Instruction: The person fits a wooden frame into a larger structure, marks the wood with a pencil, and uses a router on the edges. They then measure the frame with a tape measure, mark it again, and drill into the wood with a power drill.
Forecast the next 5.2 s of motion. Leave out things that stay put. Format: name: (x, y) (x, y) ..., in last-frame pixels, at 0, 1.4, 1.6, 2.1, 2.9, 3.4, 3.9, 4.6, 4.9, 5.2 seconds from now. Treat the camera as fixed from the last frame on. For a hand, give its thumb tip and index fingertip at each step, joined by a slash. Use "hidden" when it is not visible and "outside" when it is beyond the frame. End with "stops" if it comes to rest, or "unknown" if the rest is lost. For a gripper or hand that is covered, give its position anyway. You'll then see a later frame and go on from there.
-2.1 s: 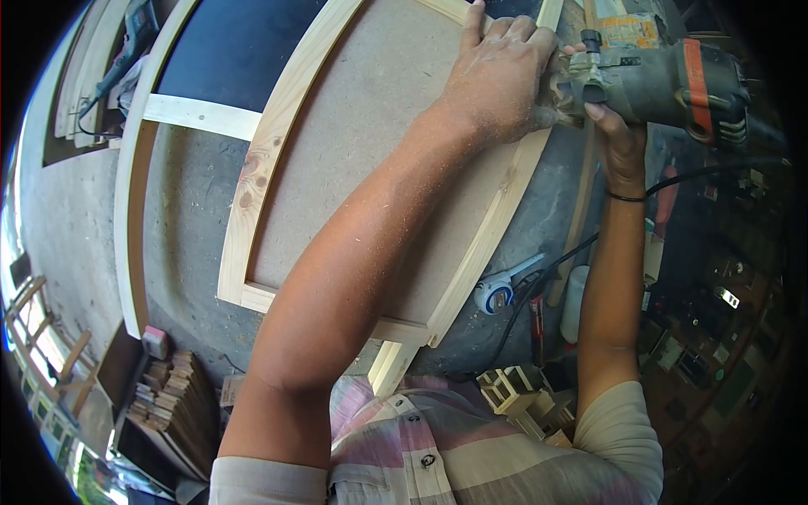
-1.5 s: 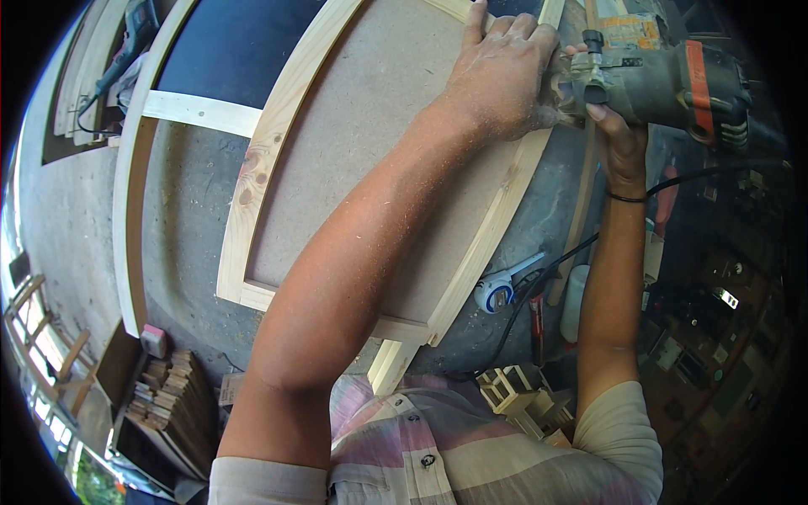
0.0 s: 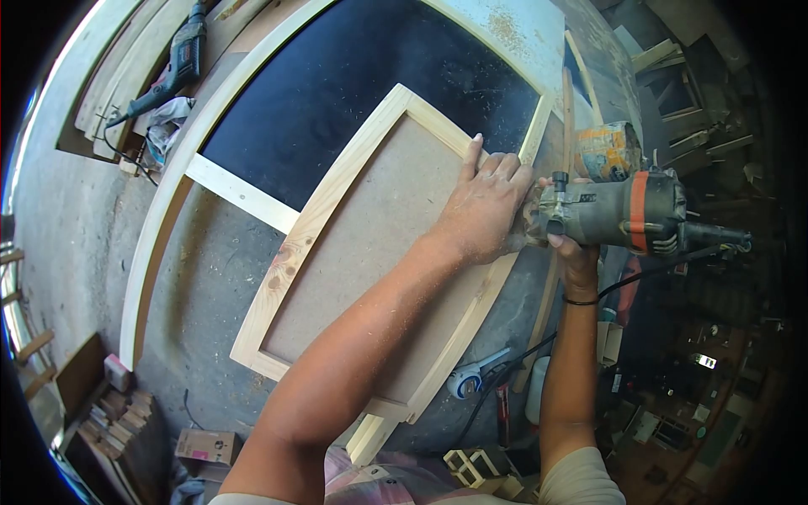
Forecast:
grey trim router with orange band: (615, 213) (614, 213) (613, 214) (613, 214) (614, 208) (616, 199) (676, 319) (616, 443) (614, 452) (610, 453)
small wooden frame with brown panel: (379, 250) (374, 258) (374, 258) (373, 257) (374, 255) (377, 254) (396, 277) (409, 280) (425, 297) (407, 283)
left hand: (518, 230)/(527, 189) (516, 231)/(526, 184) (517, 233)/(526, 185) (520, 231)/(526, 181) (522, 234)/(528, 172) (525, 226)/(530, 168) (539, 230)/(534, 181) (529, 211)/(526, 214) (548, 225)/(556, 210) (538, 192)/(539, 180)
right hand: (549, 234)/(573, 176) (549, 237)/(569, 174) (544, 235)/(566, 183) (546, 233)/(566, 178) (544, 227)/(572, 174) (554, 217)/(569, 169) (631, 315)/(662, 294) (603, 435)/(625, 425) (610, 445)/(621, 438) (613, 443)/(617, 441)

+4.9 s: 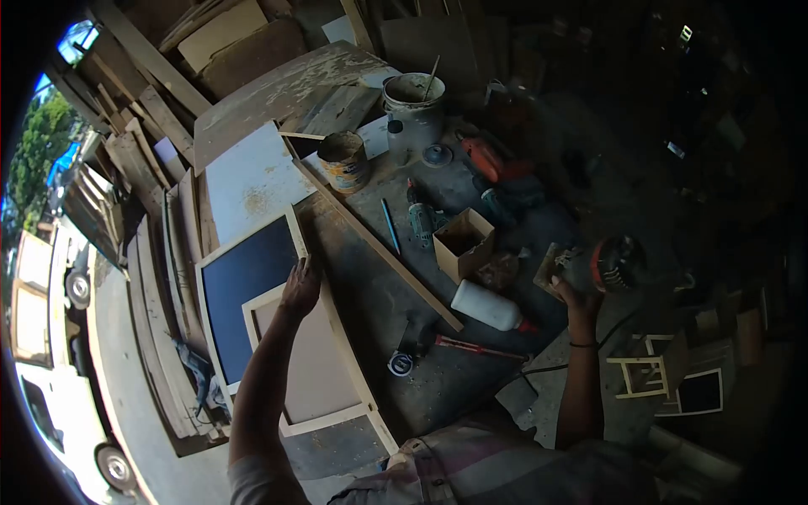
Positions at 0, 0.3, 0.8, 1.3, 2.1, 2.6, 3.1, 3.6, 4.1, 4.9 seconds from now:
grey trim router with orange band: (596, 266) (611, 264) (587, 264) (588, 273) (559, 219) (554, 211) (564, 243) stops
small wooden frame with brown panel: (306, 356) (306, 357) (305, 357) (305, 357) (305, 357) (305, 357) (312, 350) (308, 349) (239, 422) outside
left hand: (318, 273)/(319, 259) (307, 265)/(306, 258) (593, 285)/(603, 229) (574, 306)/(594, 248) (313, 402)/(294, 391) (300, 408)/(279, 400) (270, 397)/(262, 397) (278, 396)/(284, 402) (256, 495)/(269, 490) outside
right hand: (558, 279)/(577, 255) (581, 265)/(594, 254) (545, 276)/(570, 262) (559, 280)/(570, 267) (568, 219)/(561, 219) (568, 217)/(563, 231) (594, 237)/(579, 245) (468, 275)/(466, 274) (345, 444)/(337, 421) outside

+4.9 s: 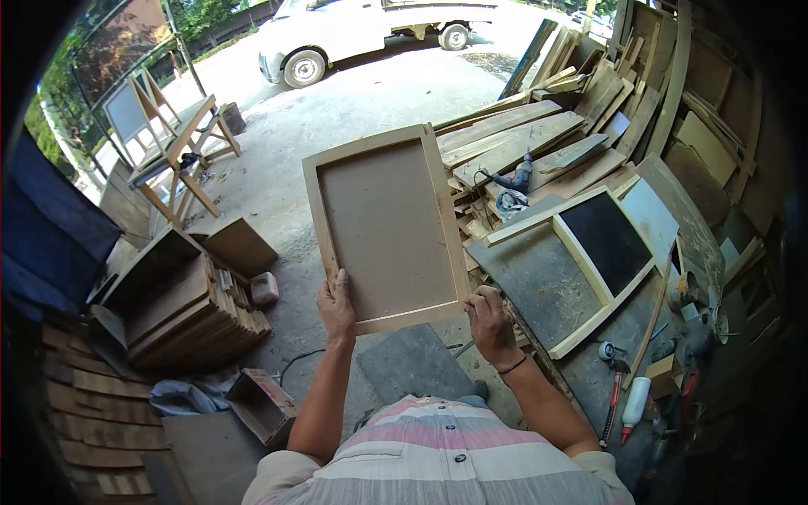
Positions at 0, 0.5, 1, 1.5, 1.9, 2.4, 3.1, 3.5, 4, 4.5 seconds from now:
grey trim router with orange band: (659, 448) (659, 448) (659, 448) (659, 448) (659, 448) (659, 448) (659, 448) (668, 449) (654, 455) (599, 461)
small wooden frame with brown panel: (386, 230) (337, 226) (418, 198) (386, 242) (409, 272) (526, 272) (547, 203) (394, 159) (341, 181) (298, 221)
left hand: (342, 272)/(345, 276) (296, 277)/(307, 280) (299, 274)/(309, 269) (341, 263)/(366, 255) (391, 262)/(410, 255) (489, 253)/(489, 257) (536, 186)/(533, 192) (367, 147)/(366, 149) (317, 172)/(308, 181) (280, 217)/(275, 218)
right hand: (467, 306)/(470, 300) (455, 324)/(462, 312) (444, 275)/(455, 254) (433, 317)/(431, 289) (455, 339)/(458, 313) (569, 320)/(557, 314) (664, 425)/(665, 431) (646, 462)/(663, 460) (642, 455)/(649, 466) (593, 450)/(597, 463)

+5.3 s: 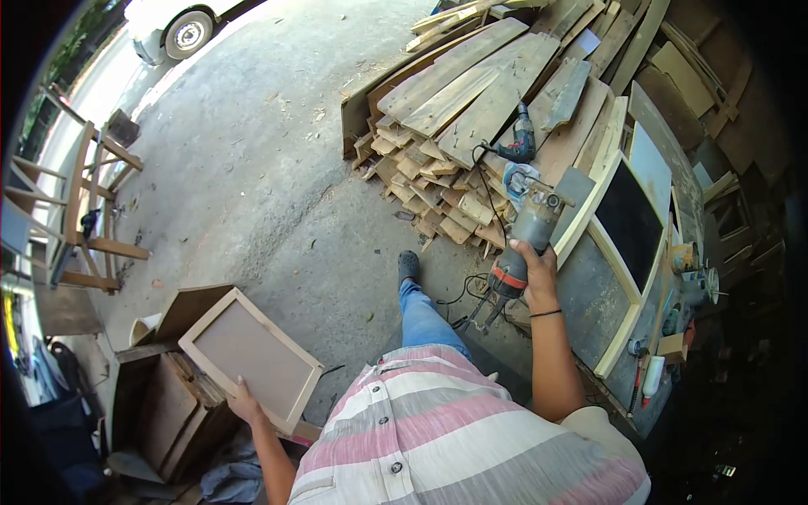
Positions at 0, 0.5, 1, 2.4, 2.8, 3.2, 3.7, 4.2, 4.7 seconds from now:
grey trim router with orange band: (526, 240) (482, 111) (468, 103) hidden (434, 87) stops
small wooden frame with brown panel: (251, 359) (237, 309) (245, 273) hidden hidden (268, 112) (420, 96) (597, 274) (671, 369)
left hand: (240, 377)/(235, 377) (221, 325)/(215, 334) (229, 287)/(219, 298) unknown
right hand: (516, 241)/(523, 233) (474, 101)/(482, 114) (455, 105)/(478, 112) unknown

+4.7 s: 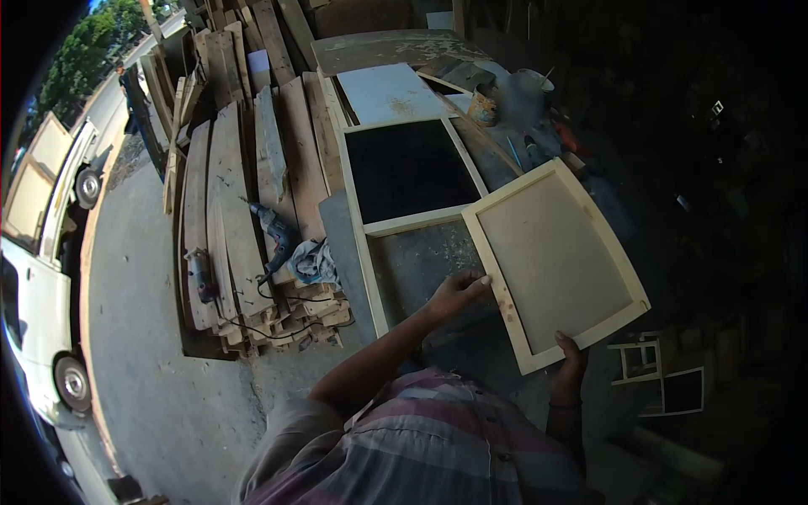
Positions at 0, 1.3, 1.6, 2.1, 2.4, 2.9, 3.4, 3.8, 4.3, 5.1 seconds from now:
small wooden frame with brown panel: (555, 263) (606, 274) (614, 268) (626, 258) (625, 253) (617, 253) (612, 240) (606, 218) (573, 198) (553, 202)
long-legged wooden blackboard frames: (414, 205) (414, 205) (420, 199) (418, 175) (356, 140) (356, 147) (466, 142) (500, 144) (500, 135) (500, 134)
left hand: (481, 278)/(479, 279) (487, 235)/(471, 225) (515, 235)/(492, 227) (498, 194)/(483, 189) (404, 138)/(396, 140) (430, 93)/(425, 95) (523, 102)/(527, 107) (545, 118)/(541, 124) (550, 124)/(530, 124) (557, 127)/(531, 123)
right hand: (559, 337)/(566, 318) (624, 300)/(622, 297) (635, 294)/(631, 291) (646, 278)/(638, 275) (646, 271)/(637, 268) (644, 267)/(637, 265) (638, 249)/(632, 257) (625, 213)/(618, 213) (588, 167)/(582, 173) (575, 146)/(565, 162)

